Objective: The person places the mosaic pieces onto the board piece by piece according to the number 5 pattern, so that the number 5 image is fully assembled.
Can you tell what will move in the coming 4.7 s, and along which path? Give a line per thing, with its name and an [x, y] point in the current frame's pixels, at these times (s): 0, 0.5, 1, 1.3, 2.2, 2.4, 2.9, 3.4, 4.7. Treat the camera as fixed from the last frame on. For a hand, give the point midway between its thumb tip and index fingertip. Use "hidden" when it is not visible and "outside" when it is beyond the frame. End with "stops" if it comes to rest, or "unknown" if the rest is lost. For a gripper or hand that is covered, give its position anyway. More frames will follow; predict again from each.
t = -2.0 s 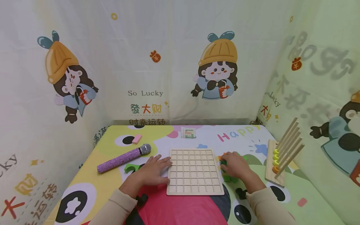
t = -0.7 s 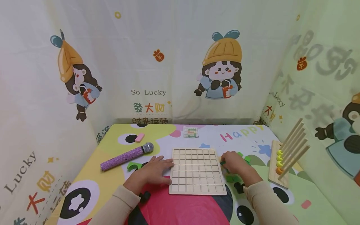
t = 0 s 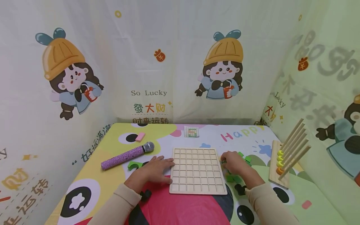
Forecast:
dark green mosaic piece: [222, 162] [217, 157] [207, 154] [200, 153] [190, 154] stops
right hand: [223, 166] [217, 160] [207, 155] [201, 153] [192, 154] [191, 155] [189, 156] [189, 157] [224, 159]

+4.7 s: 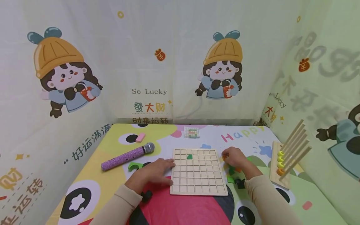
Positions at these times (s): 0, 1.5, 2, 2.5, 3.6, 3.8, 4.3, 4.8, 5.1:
orange square mosaic piece: [224, 158] [208, 155] [193, 159] [189, 162] stops
right hand: [225, 160] [208, 157] [193, 160] [189, 163] [194, 161] [202, 158] [225, 154] [231, 157] [231, 157]

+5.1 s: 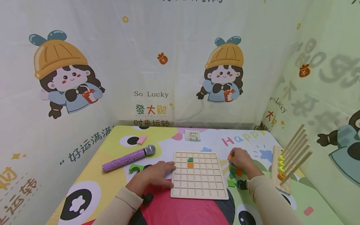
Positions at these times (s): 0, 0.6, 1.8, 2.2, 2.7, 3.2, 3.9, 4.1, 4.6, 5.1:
orange square mosaic piece: [230, 157] [221, 157] [190, 167] [190, 170] stops
right hand: [232, 160] [221, 159] [191, 168] [190, 170] [190, 171] [198, 170] [232, 169] [237, 169] [240, 169] [241, 169]

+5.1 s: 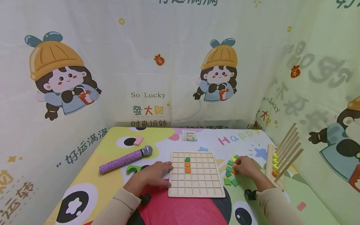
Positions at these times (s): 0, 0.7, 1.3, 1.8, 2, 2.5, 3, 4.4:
light orange square mosaic piece: [235, 166] [235, 166] [222, 164] [210, 165] [205, 166] [195, 168] [194, 170] [197, 172]
right hand: [236, 168] [236, 167] [223, 165] [211, 166] [206, 167] [196, 169] [194, 171] [212, 168]

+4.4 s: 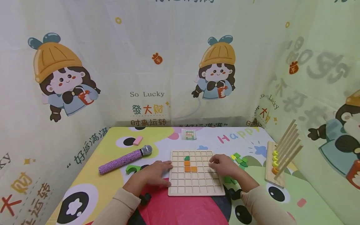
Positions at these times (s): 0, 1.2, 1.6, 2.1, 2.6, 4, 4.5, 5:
orange square mosaic piece: hidden [237, 170] [237, 170] [235, 169] [229, 166] [203, 168] stops
right hand: [210, 166] [239, 173] [239, 172] [237, 171] [230, 168] [204, 169] stops

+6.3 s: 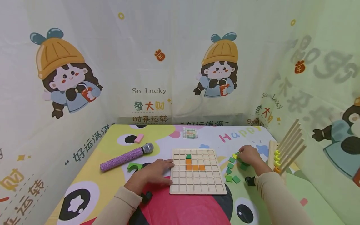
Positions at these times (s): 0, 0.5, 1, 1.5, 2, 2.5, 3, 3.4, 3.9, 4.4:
light green square mosaic piece: [238, 154] [237, 153] [233, 151] [218, 150] [203, 154] [196, 156] stops
right hand: [241, 155] [241, 156] [236, 153] [220, 152] [205, 154] [197, 156] [195, 156] [195, 156] [204, 155] [224, 157]

